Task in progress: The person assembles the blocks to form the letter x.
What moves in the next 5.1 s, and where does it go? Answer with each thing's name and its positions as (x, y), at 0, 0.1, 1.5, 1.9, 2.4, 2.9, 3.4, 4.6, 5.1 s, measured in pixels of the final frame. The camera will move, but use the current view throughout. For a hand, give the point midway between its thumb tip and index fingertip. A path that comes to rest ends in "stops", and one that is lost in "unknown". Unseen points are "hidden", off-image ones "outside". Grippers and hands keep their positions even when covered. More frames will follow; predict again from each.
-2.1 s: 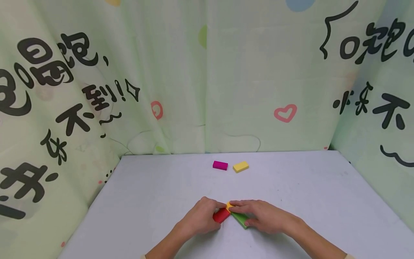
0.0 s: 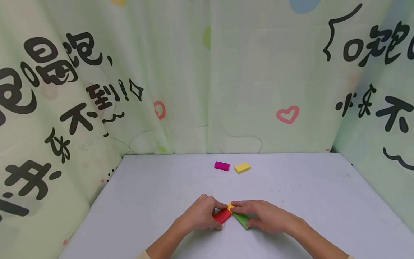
right hand: (243, 215) (243, 215) (242, 216) (243, 214) (243, 208) (247, 200) (249, 194) (250, 174) (247, 176)

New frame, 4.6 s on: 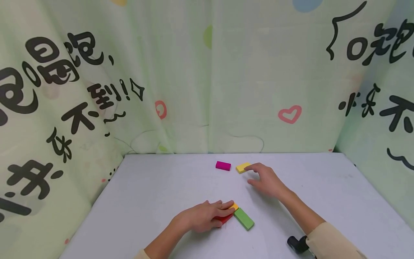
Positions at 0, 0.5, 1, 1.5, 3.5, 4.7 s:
right hand: (251, 174) (248, 176) (248, 172) stops

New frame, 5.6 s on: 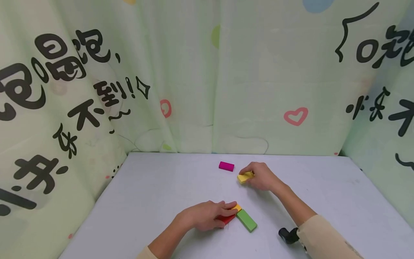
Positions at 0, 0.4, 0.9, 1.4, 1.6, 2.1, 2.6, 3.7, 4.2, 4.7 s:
yellow rectangular block: (246, 177) (246, 180) (246, 186) (247, 192) (248, 193) (247, 196) (246, 199) stops
right hand: (247, 177) (247, 181) (247, 186) (249, 193) (249, 195) (249, 196) (248, 200) (246, 202) stops

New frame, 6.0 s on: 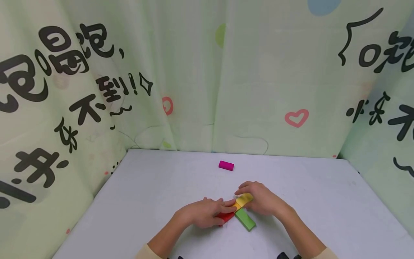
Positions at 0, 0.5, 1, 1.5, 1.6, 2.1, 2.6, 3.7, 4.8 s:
left hand: (236, 214) (236, 213) (234, 210) (231, 206) (231, 205) unknown
right hand: (245, 199) (246, 200) (245, 208) (243, 214) stops

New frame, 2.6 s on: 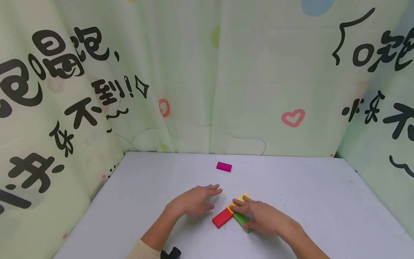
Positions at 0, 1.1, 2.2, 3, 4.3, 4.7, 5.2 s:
magenta rectangular block: (224, 167) (224, 167) (224, 167) (224, 166) (222, 168) (221, 170) (222, 175)
left hand: (224, 198) (222, 171) (230, 166) (230, 166) (227, 167) (226, 169) (227, 175)

